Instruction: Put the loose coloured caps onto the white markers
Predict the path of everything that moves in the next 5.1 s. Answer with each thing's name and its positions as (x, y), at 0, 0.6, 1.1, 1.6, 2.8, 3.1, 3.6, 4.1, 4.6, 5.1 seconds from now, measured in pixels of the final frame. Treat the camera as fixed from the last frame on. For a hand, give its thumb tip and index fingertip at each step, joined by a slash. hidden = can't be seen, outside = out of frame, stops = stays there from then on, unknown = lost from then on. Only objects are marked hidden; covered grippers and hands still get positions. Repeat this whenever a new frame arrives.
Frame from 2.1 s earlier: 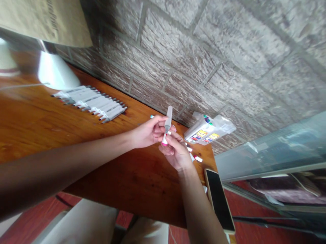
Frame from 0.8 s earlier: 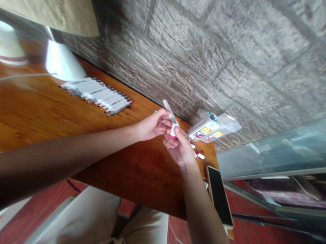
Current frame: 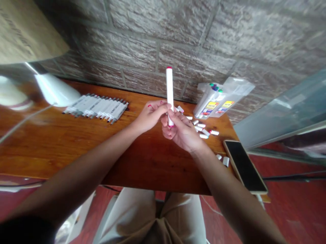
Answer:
white marker with pink end: (170, 96) (167, 98) (169, 103) (169, 106) (171, 122) stops
white cap with pink tip: (171, 122) (174, 119) (178, 123) (177, 125) (171, 139) stops
left hand: (174, 105)/(175, 112) (175, 101)/(175, 110) (174, 99)/(178, 108) (177, 102)/(172, 116) (179, 113)/(174, 125) (178, 113)/(175, 125) (178, 113)/(175, 125) (180, 112)/(175, 126) (179, 112)/(178, 125) (178, 113)/(173, 126)
right hand: (168, 110)/(166, 116) (168, 108)/(166, 112) (176, 103)/(170, 118) (177, 102)/(168, 118) (174, 110)/(166, 125) stops

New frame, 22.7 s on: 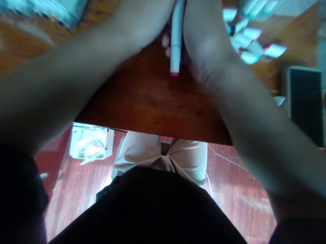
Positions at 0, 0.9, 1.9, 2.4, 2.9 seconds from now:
white marker with pink end: hidden (178, 12) (179, 15) (178, 7) outside

